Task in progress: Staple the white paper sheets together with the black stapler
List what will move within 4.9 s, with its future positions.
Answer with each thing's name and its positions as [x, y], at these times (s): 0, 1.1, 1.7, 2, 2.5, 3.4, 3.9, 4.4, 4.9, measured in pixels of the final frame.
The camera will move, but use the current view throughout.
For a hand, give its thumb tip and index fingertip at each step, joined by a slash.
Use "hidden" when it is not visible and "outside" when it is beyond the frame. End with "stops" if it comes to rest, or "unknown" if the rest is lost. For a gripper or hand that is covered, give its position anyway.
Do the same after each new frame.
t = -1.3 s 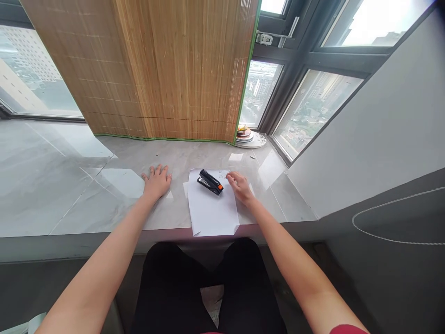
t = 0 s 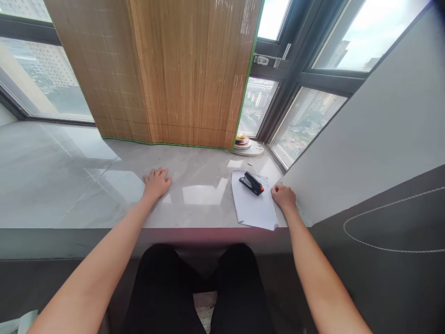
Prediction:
black stapler: [252, 183] [252, 183] [252, 183] [252, 183] [252, 183] [185, 185] [210, 181] stops
white paper sheets: [254, 200] [254, 200] [254, 200] [254, 200] [254, 200] [188, 206] [212, 199] stops
left hand: [169, 177]/[167, 170] [149, 178]/[149, 169] [136, 183]/[134, 176] [136, 182]/[134, 176] [136, 182]/[134, 176] [136, 181]/[134, 176] [137, 181]/[134, 176] [168, 184]/[171, 182] [200, 193]/[199, 187]
right hand: [275, 190]/[273, 194] [200, 169]/[203, 161] [184, 165]/[184, 168] [247, 177]/[246, 182] [249, 180]/[248, 183] [189, 193]/[187, 185] [231, 179]/[230, 185] [242, 185]/[241, 191] [223, 182]/[225, 181]

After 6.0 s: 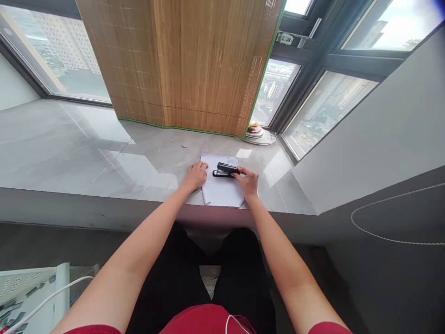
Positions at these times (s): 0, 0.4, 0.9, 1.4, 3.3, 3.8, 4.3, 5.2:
black stapler: [227, 170] [227, 171] [215, 163] [213, 165] [225, 173] stops
small strip of staples: [184, 147] [184, 147] [184, 147] [184, 147] [184, 147] [190, 153] [196, 161] hidden
small strip of staples: hidden hidden hidden [187, 169] [250, 156] stops
left hand: [204, 172]/[208, 170] [200, 172]/[208, 168] [188, 156]/[194, 155] [183, 159]/[187, 157] [176, 153]/[180, 157] [189, 154]/[191, 152] [194, 161]/[199, 163] [209, 170]/[213, 170]
right hand: [232, 173]/[235, 170] [229, 174]/[234, 166] [218, 165]/[215, 163] [214, 167]/[211, 164] [250, 164]/[245, 163] unknown

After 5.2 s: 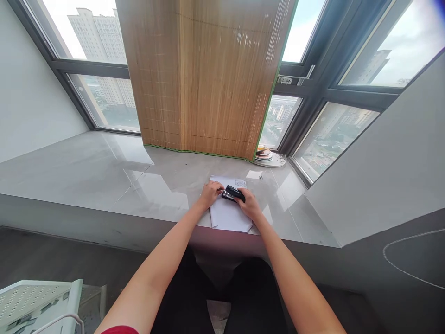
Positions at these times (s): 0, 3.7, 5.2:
black stapler: [234, 194] [236, 194] [258, 187]
left hand: [220, 191]/[224, 191] [215, 193]/[221, 190] [246, 201]/[250, 193]
right hand: [235, 197]/[234, 191] [251, 326]/[236, 310] [260, 190]/[255, 179]

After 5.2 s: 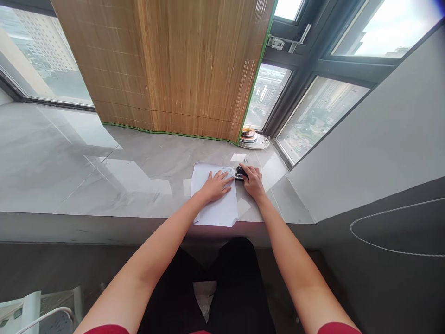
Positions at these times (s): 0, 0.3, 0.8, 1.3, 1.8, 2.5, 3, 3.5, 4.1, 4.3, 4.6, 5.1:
black stapler: [242, 173] [240, 173] [239, 173] [238, 172] [237, 173] [246, 168] [211, 183] [213, 183] [243, 181] stops
white paper sheets: [215, 197] [215, 197] [215, 197] [215, 197] [215, 197] [215, 197] [215, 197] [215, 197] [246, 195] stops
left hand: [230, 188]/[234, 179] [230, 187]/[236, 179] [231, 187]/[238, 180] [232, 187]/[237, 179] [232, 187]/[237, 180] [195, 171]/[199, 165] [173, 177]/[172, 170] [173, 177]/[172, 170] [173, 177]/[172, 170] [173, 177]/[172, 170] [173, 177]/[172, 171] [146, 180]/[141, 171]
right hand: [244, 175]/[239, 164] [242, 175]/[238, 164] [242, 175]/[235, 164] [241, 175]/[235, 165] [242, 180]/[233, 169] [248, 173]/[248, 166] [216, 181]/[218, 177] [230, 176]/[228, 178] [241, 186]/[241, 175] [271, 177]/[267, 185] [272, 184]/[271, 189] [251, 167]/[249, 165]

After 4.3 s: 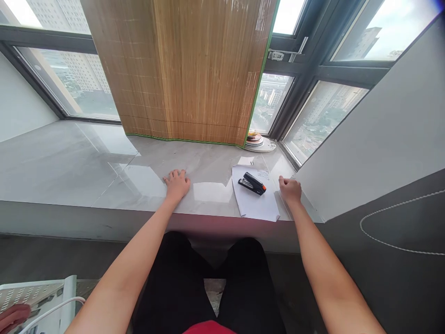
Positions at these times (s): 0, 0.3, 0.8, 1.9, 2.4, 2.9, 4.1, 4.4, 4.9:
black stapler: [252, 184] [252, 184] [252, 184] [252, 184] [252, 184] [252, 184] [252, 184] [252, 184] [216, 180]
small strip of staples: [252, 162] [252, 162] [252, 162] [182, 159] stops
left hand: [185, 178]/[184, 173] [185, 179]/[184, 173] [163, 181]/[159, 174] [148, 186]/[142, 180] [147, 185]/[142, 180] [147, 185]/[142, 180] [146, 185]/[143, 181] [198, 186]/[199, 180] [211, 193]/[206, 179]
right hand: [277, 178]/[274, 186] [279, 185]/[278, 190] [257, 169]/[255, 167] [186, 160]/[187, 161] [244, 175]/[245, 180] [194, 180]/[196, 177] [250, 182]/[255, 187] [248, 182]/[251, 188] [219, 188]/[219, 180]

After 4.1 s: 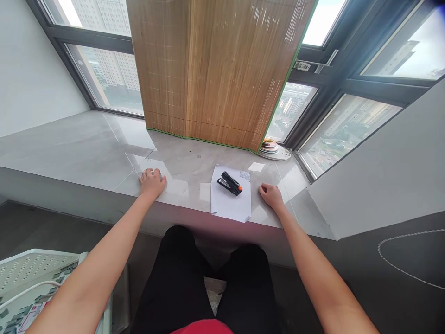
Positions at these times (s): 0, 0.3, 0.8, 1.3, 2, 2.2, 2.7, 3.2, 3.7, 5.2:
small strip of staples: hidden hidden hidden hidden hidden hidden hidden hidden [201, 189] [265, 167]
left hand: [162, 177]/[160, 173] [211, 185]/[212, 179] [223, 194]/[218, 180] [223, 194]/[217, 180] [221, 194]/[216, 179] [221, 194]/[216, 179] [221, 194]/[216, 180] [196, 170]/[207, 170] [198, 180]/[201, 180] [195, 187]/[193, 180]
right hand: [262, 187]/[267, 193] [260, 187]/[262, 194] [231, 189]/[232, 182] [240, 191]/[244, 178] [242, 192]/[242, 184] [243, 192]/[242, 185] [240, 190]/[244, 178] [235, 185]/[229, 180] [233, 187]/[229, 181] [266, 168]/[265, 168]

